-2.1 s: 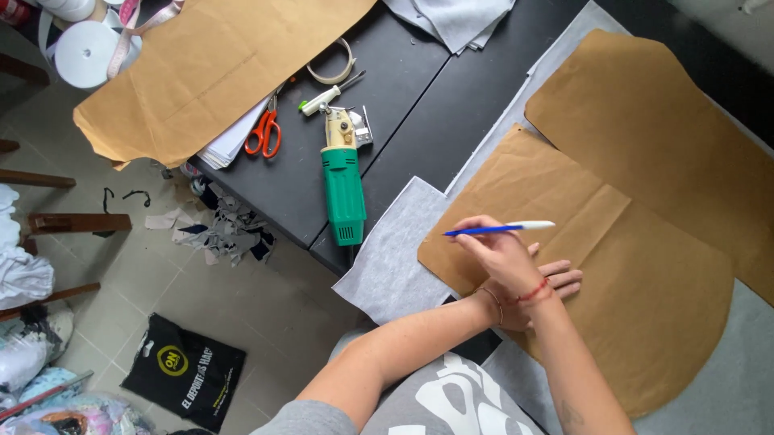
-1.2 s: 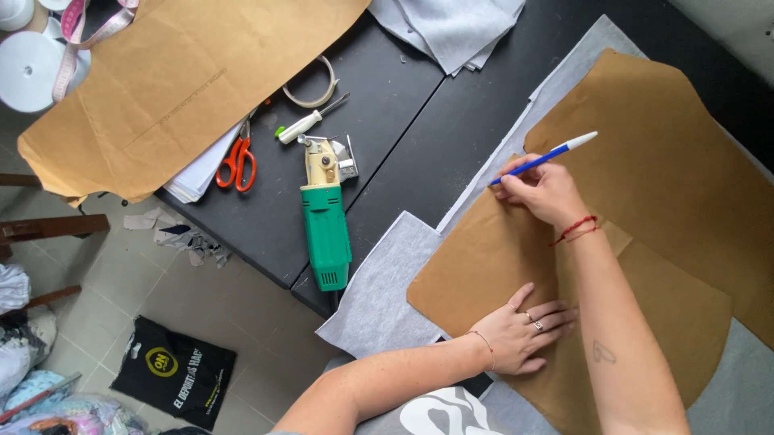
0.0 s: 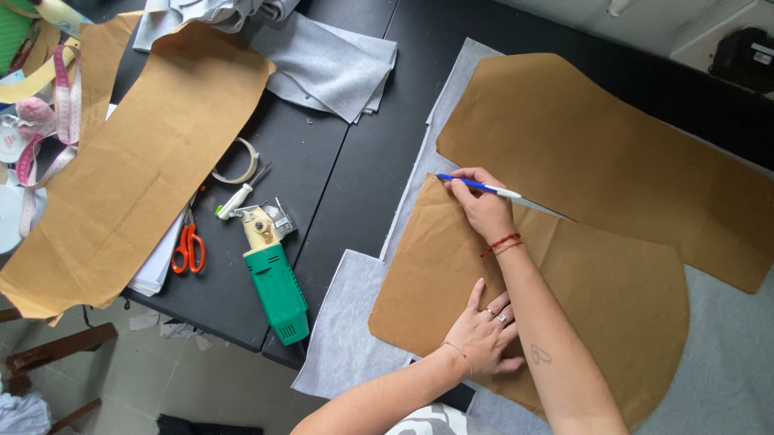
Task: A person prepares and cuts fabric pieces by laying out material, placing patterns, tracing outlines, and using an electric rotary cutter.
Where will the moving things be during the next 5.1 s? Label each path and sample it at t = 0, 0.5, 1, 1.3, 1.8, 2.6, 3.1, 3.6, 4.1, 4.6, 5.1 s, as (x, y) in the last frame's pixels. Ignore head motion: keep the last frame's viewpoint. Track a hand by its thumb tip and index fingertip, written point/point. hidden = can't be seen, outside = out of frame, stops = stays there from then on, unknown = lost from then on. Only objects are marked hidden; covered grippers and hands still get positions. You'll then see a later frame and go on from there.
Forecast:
blue and white pen: (479, 186) (616, 233) (669, 258) (721, 273) (677, 232) (754, 271) (732, 339) outside outside outside (429, 358)
left hand: (524, 362)/(530, 314) (549, 319)/(541, 315) (597, 287)/(630, 276) (592, 289)/(636, 277) (592, 290)/(631, 278) (602, 292)/(628, 276) (650, 369)/(674, 297) (616, 410)/(633, 390) (602, 431)/(622, 398) (474, 356)/(493, 331) (388, 315)/(416, 306)
right hand: (456, 181)/(452, 180) (597, 223)/(593, 222) (675, 250)/(670, 245) (703, 262)/(721, 263) (666, 220)/(651, 216) (746, 259)/(739, 258) (724, 323)/(729, 319) (695, 423)/(703, 419) outside (608, 427)/(592, 419) (406, 369)/(399, 358)

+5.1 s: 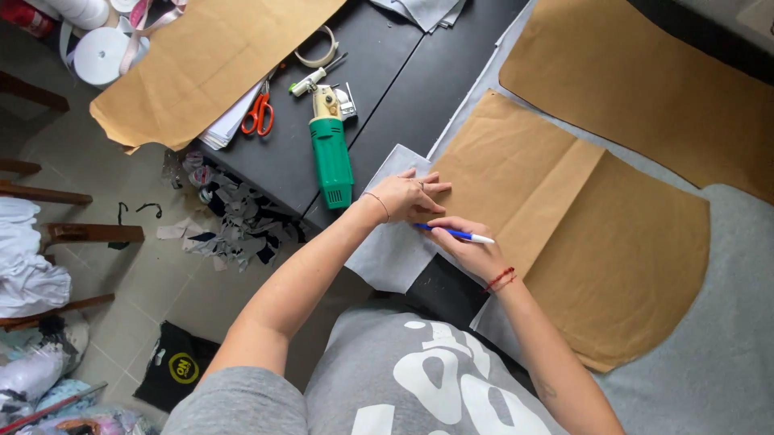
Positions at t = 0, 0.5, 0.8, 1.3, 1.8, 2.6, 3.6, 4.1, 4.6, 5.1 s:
blue and white pen: (455, 233) (539, 286) (596, 335) (652, 397) (705, 375) (694, 387) stops
rounded brown paper pattern: (560, 227) (560, 227) (560, 227) (560, 227) (560, 227) (615, 191) outside outside hidden hidden
left hand: (417, 217)/(444, 212) (410, 217)/(443, 215) (463, 216)/(468, 213) (560, 298)/(587, 254) (527, 304)/(570, 287) (512, 284)/(499, 284) outside outside outside (266, 251)/(271, 261)
right hand: (434, 233)/(429, 224) (515, 285)/(511, 282) (570, 330)/(564, 325) (616, 380)/(613, 374) (673, 383)/(692, 398) outside/(647, 396) unknown

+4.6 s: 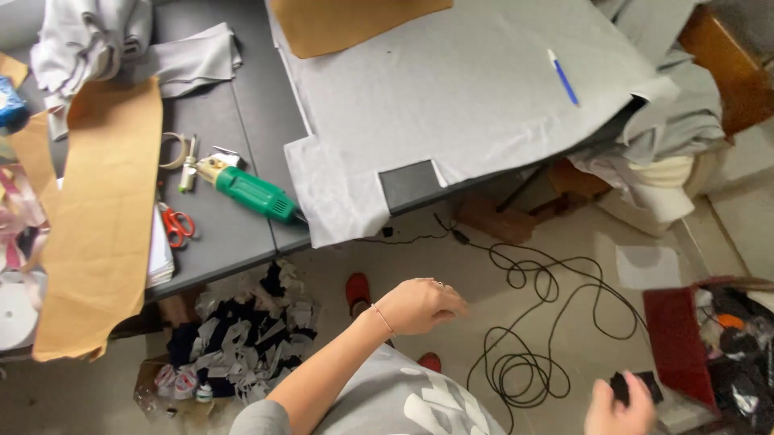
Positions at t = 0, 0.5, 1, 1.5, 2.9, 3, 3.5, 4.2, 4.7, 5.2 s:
green electric rotary cutter: (246, 187) (250, 190) (295, 177) (569, 200) (559, 160) (560, 154) (552, 107) (567, 51) (551, 17) outside
left hand: (449, 313)/(460, 315) (270, 248)/(280, 249) (261, 214)/(270, 215) (504, 182)/(502, 157) (523, 159)/(523, 160) (522, 155)/(524, 156) (520, 154)/(516, 154) (523, 119)/(519, 124) (389, 16)/(385, 39) (442, 45)/(444, 40)
right hand: (603, 379)/(624, 377) (262, 212)/(265, 179) (283, 181)/(292, 155) (553, 206)/(557, 198) (541, 151)/(550, 162) (539, 143)/(550, 153) (516, 94)/(539, 111) (541, 49)/(557, 54) (529, 16)/(542, 21) outside

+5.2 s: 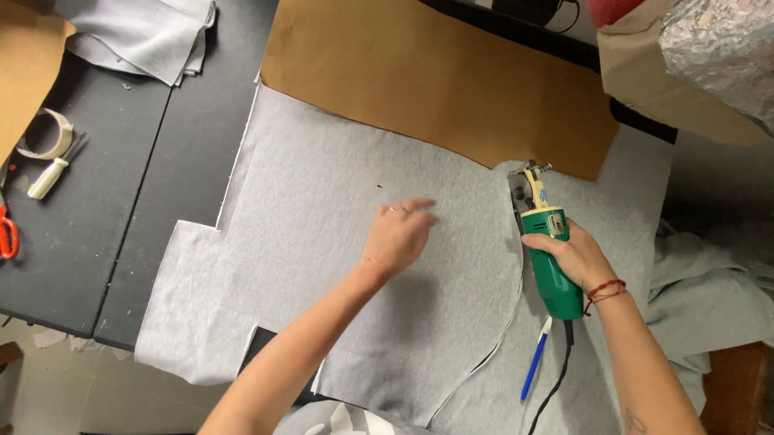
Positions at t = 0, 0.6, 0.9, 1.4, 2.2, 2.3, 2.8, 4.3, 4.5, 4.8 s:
green electric rotary cutter: (548, 239) (567, 193) (530, 182) (457, 164) (338, 132) (322, 128) (272, 169) (477, 421) (459, 407) (423, 370)
left hand: (426, 227)/(431, 225) (426, 251)/(435, 238) (425, 250)/(433, 238) (291, 209)/(286, 189) (242, 205)/(235, 185) (240, 205)/(234, 185) (234, 209)/(229, 188) (418, 424)/(423, 415) (414, 409)/(429, 409) (414, 406)/(425, 414)
right hand: (517, 240)/(540, 239) (576, 220)/(554, 201) (537, 209)/(518, 187) (461, 191)/(448, 166) (341, 163)/(344, 140) (325, 158)/(329, 135) (264, 204)/(276, 157) outside/(465, 403) (455, 434)/(453, 401) (413, 408)/(420, 353)

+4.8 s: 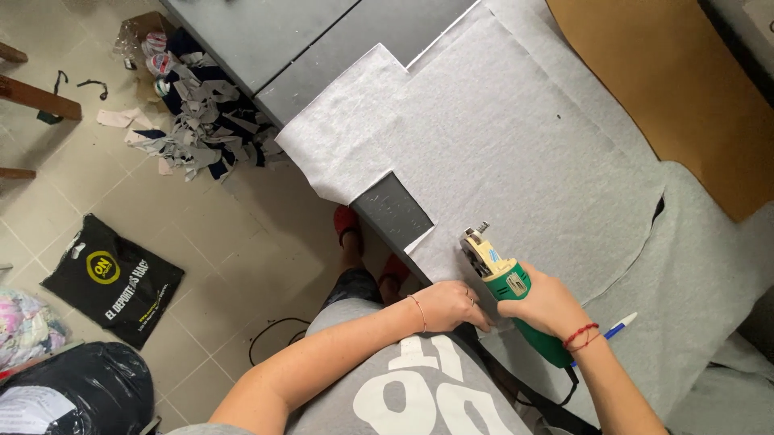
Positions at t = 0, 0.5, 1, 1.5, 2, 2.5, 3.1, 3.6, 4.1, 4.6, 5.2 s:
green electric rotary cutter: (514, 290) (431, 204) (356, 115) (315, 41) outside outside outside outside outside outside outside
grey fabric scrap: hidden hidden hidden (316, 118) (336, 109) (332, 93) (321, 91) (323, 85) (324, 81) (265, 66) (83, 29)
left hand: (477, 320)/(485, 331) (469, 318)/(492, 332) (463, 309)/(486, 333) (368, 197)/(376, 199) (329, 110)/(315, 100) (322, 108)/(310, 94) (309, 102)/(304, 89) (306, 105)/(301, 91) (310, 104)/(293, 90) (229, 103)/(227, 101) (48, 8)/(46, 16)
right hand: (495, 312)/(511, 279) (464, 251)/(473, 238) (415, 194)/(428, 184) (370, 162)/(395, 147) (315, 173)/(339, 178) (299, 113)/(319, 145) (342, 41)/(376, 90) outside/(408, 54) outside/(434, 33) (417, 4)/(430, 39) (271, 96)/(275, 109)

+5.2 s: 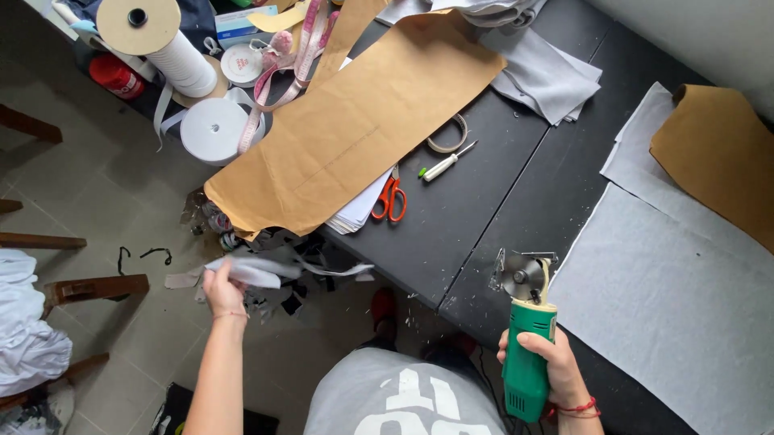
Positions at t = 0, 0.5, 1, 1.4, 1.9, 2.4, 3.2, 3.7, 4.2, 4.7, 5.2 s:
green electric rotary cutter: (530, 332) (659, 360) outside outside outside outside outside outside outside (677, 389) (628, 400)
rounded grey fabric piece: (677, 308) (677, 308) (700, 321) (625, 286) (599, 263) (555, 255) (538, 202) (557, 207) outside (588, 5) (588, 5)
large grey fabric sheet: (647, 163) (647, 163) (647, 163) (647, 163) (647, 163) (647, 163) (647, 163) (647, 163) (647, 163) (647, 163) outside
left hand: (228, 261)/(225, 268) (381, 309)/(385, 315) (615, 277)/(585, 261) (512, 221)/(506, 219) (461, 190)/(469, 161) (551, 185)/(543, 177) (397, 256)/(393, 249) (549, 208)/(536, 199) (558, 38)/(549, 33) (627, 164)/(611, 143) (650, 154)/(644, 156)
right hand: (518, 335)/(508, 336) (557, 361)/(553, 358) outside outside (699, 401)/(755, 425) (636, 338)/(635, 349) (528, 250)/(521, 245) (610, 324)/(600, 321) (728, 413)/outside (672, 384)/(690, 381) outside

